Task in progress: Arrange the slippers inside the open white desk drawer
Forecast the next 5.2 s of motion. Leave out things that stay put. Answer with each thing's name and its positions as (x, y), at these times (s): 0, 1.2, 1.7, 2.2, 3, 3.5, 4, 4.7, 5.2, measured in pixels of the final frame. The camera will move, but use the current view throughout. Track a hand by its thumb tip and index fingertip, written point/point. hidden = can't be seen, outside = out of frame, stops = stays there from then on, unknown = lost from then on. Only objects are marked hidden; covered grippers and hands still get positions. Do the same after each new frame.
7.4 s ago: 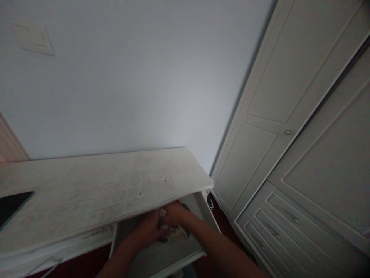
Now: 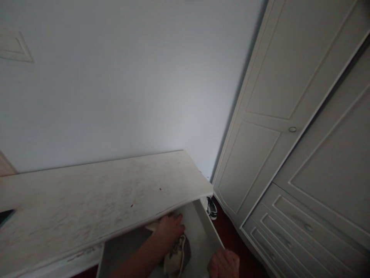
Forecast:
grey and cream patterned cloth: (172, 247) (159, 254) (160, 245) (178, 224) (158, 247) (159, 230) (184, 237) outside (148, 266)
left hand: (178, 232)/(182, 232) (158, 264)/(169, 243) (150, 261)/(172, 226) (181, 227)/(186, 207) (167, 256)/(173, 228) (175, 214)/(174, 201) (204, 253)/(201, 231) outside outside/(164, 262)

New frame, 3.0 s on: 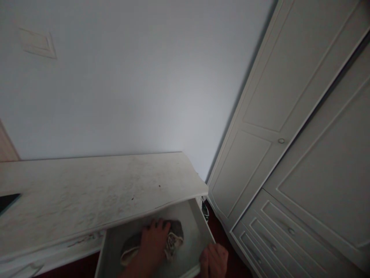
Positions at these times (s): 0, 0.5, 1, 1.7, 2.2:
grey and cream patterned cloth: (153, 241) (156, 225) (179, 233) (137, 268) (142, 259)
left hand: (162, 250)/(168, 224) (171, 211)/(171, 199) (196, 248)/(195, 228) outside/(144, 271) (143, 277)/(157, 256)

